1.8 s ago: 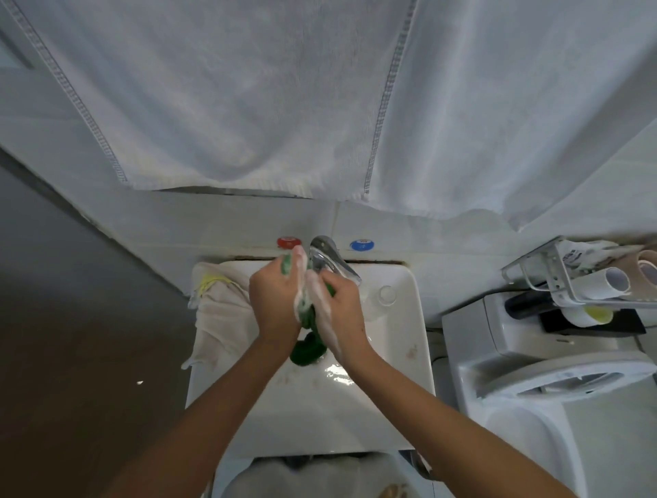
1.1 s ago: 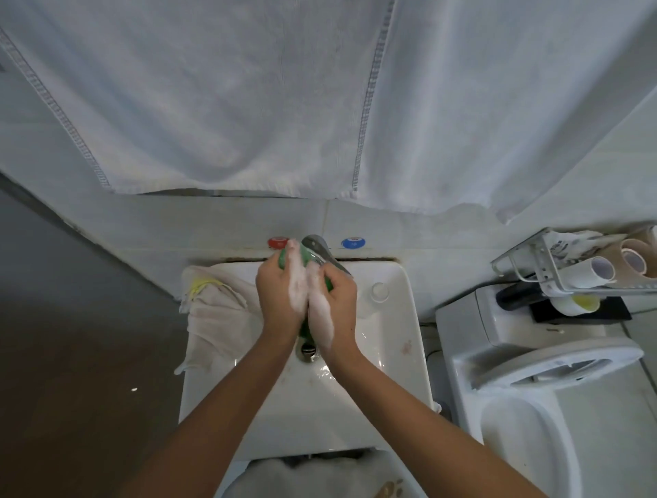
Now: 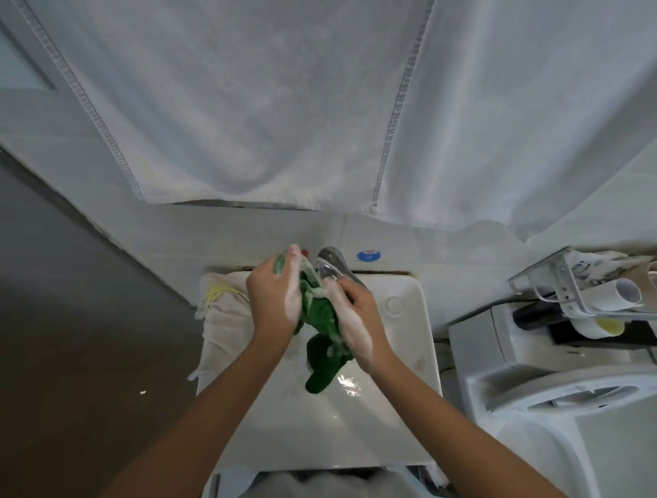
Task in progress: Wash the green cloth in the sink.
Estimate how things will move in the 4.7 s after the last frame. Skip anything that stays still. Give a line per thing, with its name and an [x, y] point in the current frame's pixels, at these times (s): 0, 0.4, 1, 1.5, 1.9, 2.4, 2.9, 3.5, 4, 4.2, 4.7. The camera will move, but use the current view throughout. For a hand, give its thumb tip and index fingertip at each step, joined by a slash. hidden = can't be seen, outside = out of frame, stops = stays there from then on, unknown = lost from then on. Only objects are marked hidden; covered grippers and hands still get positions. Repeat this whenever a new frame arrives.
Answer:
green cloth: [320, 320] [308, 306] [309, 291] [319, 304] [321, 294] [313, 291] [326, 313] [329, 309] [332, 299] [332, 304] [327, 300]
left hand: [291, 247]/[298, 279] [270, 248]/[257, 280] [286, 280]/[280, 271] [324, 286]/[322, 300] [320, 285]/[320, 295] [314, 278]/[314, 286] [313, 277]/[312, 287] [319, 262]/[321, 270] [317, 277]/[311, 281] [308, 301]/[296, 301] [294, 280]/[301, 281]
right hand: [321, 279]/[322, 305] [327, 330]/[340, 329] [350, 289]/[345, 283] [331, 254]/[335, 278] [334, 258]/[321, 272] [336, 261]/[328, 284] [333, 274]/[339, 295] [323, 273]/[321, 273] [345, 289]/[343, 292] [361, 285]/[370, 286] [350, 270]/[349, 280]

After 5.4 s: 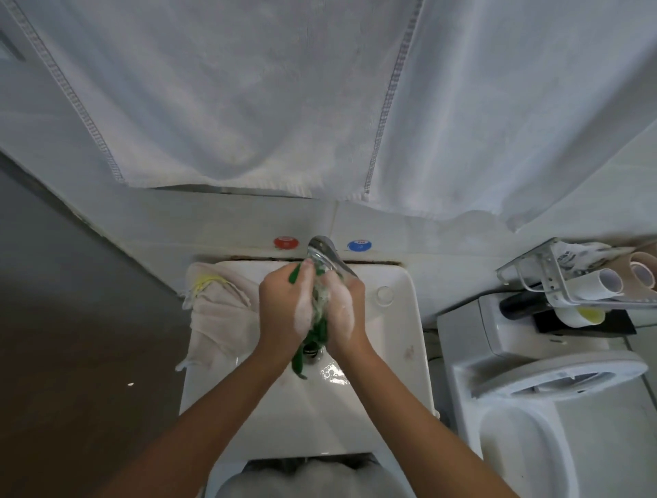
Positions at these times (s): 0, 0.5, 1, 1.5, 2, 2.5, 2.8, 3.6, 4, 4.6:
green cloth: [317, 320] [323, 332] [337, 319] [311, 314] [323, 317] [326, 307] [326, 310] [328, 305] [321, 308] [321, 315]
left hand: [303, 260]/[313, 289] [308, 261]/[318, 285] [325, 267]/[333, 290] [305, 258]/[295, 279] [311, 336]/[314, 312] [296, 334]/[310, 309] [300, 331]/[305, 311] [310, 330]/[309, 287] [303, 276]/[309, 299] [315, 284]/[314, 308]
right hand: [323, 275]/[314, 291] [327, 268]/[315, 283] [334, 259]/[336, 276] [307, 317]/[308, 317] [340, 290]/[341, 292] [347, 278]/[343, 278] [350, 280]/[347, 280] [353, 283]/[354, 290] [315, 270]/[310, 285] [319, 282]/[323, 290]

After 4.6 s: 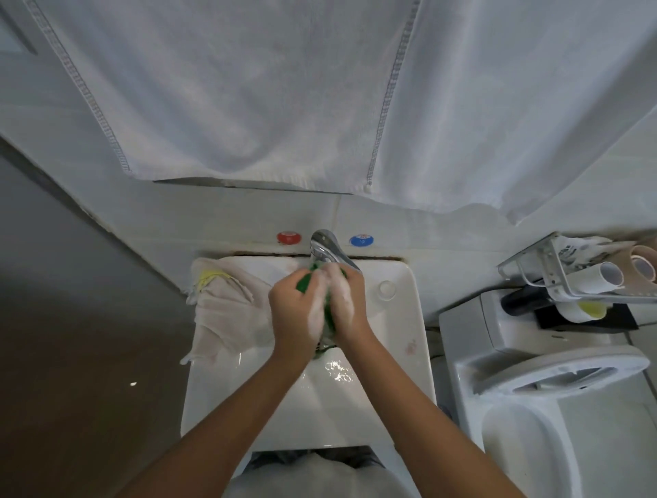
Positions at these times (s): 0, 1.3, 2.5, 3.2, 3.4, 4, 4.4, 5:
green cloth: [324, 306] [328, 299] [316, 301] [309, 298] [321, 309] [322, 303] [320, 299] [335, 312]
left hand: [318, 275]/[317, 298] [319, 264]/[326, 282] [291, 311]/[292, 296] [270, 301]/[264, 280] [284, 304]/[264, 298] [319, 288]/[319, 281] [324, 279]/[322, 309] [324, 274]/[324, 303]
right hand: [321, 274]/[326, 282] [323, 261]/[319, 278] [322, 315]/[320, 280] [342, 329]/[349, 309] [353, 309]/[352, 312] [320, 272]/[316, 276] [329, 263]/[325, 281] [330, 261]/[331, 276]

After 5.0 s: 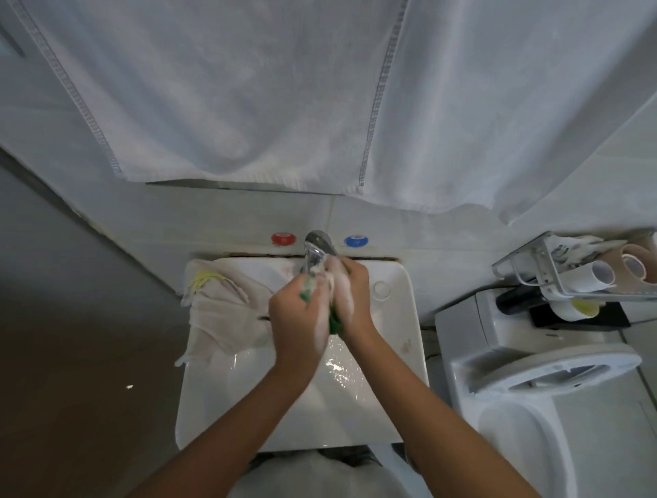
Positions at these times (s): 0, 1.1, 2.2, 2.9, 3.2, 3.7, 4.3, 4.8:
green cloth: [328, 313] [298, 312] [323, 312] [312, 301] [317, 301] [311, 307] [320, 302] [317, 289]
left hand: [317, 275]/[317, 304] [289, 247]/[287, 267] [311, 268]/[307, 290] [309, 255]/[295, 275] [295, 304]/[279, 295] [272, 275]/[274, 276] [283, 289]/[291, 294] [303, 268]/[315, 279]
right hand: [324, 262]/[324, 277] [302, 285]/[300, 300] [319, 270]/[321, 291] [321, 279]/[327, 299] [336, 282]/[341, 289] [346, 331]/[360, 324] [352, 293]/[337, 284] [317, 258]/[305, 279]

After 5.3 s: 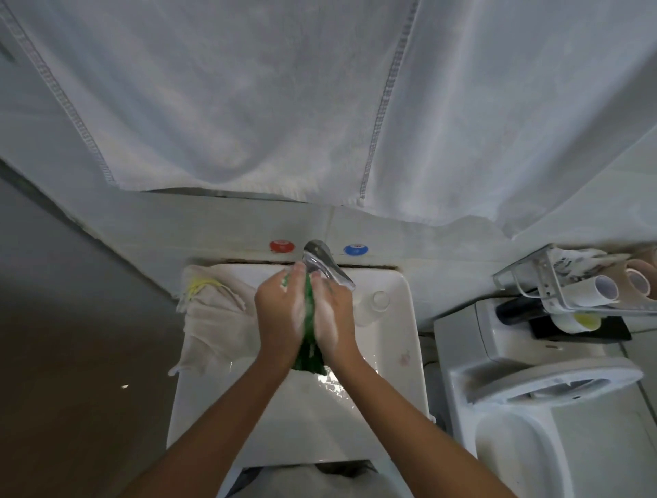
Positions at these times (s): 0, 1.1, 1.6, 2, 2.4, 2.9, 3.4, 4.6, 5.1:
green cloth: [309, 329] [306, 336] [306, 338] [314, 314] [307, 315] [296, 318] [308, 314] [325, 305] [319, 319]
left hand: [295, 265]/[307, 289] [294, 252]/[294, 272] [300, 274]/[303, 277] [290, 301]/[288, 321] [266, 288]/[272, 296] [245, 261]/[251, 269] [284, 301]/[283, 296] [312, 260]/[321, 271] [303, 252]/[311, 270]
right hand: [314, 274]/[300, 291] [296, 306]/[294, 315] [295, 311]/[286, 296] [326, 277]/[308, 273] [309, 308]/[320, 281] [321, 327]/[326, 299] [332, 288]/[331, 281] [326, 247]/[313, 267] [309, 248]/[305, 272]

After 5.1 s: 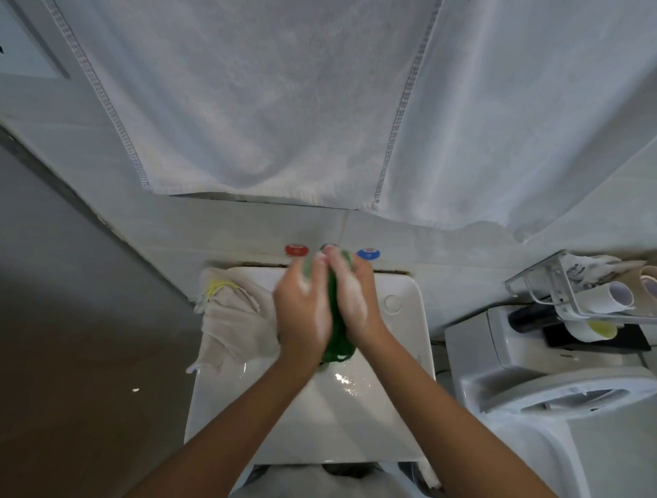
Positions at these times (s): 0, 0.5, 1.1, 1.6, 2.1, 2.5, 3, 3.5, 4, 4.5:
green cloth: [335, 316] [330, 322] [333, 317] [341, 310] [326, 307] [331, 310] [332, 292] [329, 292] [332, 298] [329, 302]
left hand: [320, 252]/[328, 270] [322, 246]/[325, 267] [328, 247]/[331, 268] [329, 254]/[335, 268] [318, 242]/[313, 252] [319, 256]/[319, 256] [325, 289]/[333, 247] [337, 293]/[343, 259] [325, 289]/[329, 273] [321, 289]/[325, 283]
right hand: [325, 249]/[323, 272] [335, 263]/[322, 277] [340, 251]/[329, 275] [339, 247]/[331, 262] [326, 271]/[327, 261] [343, 259]/[337, 262] [341, 265]/[346, 253] [337, 293]/[339, 262] [340, 286]/[339, 263] [340, 292]/[334, 284]

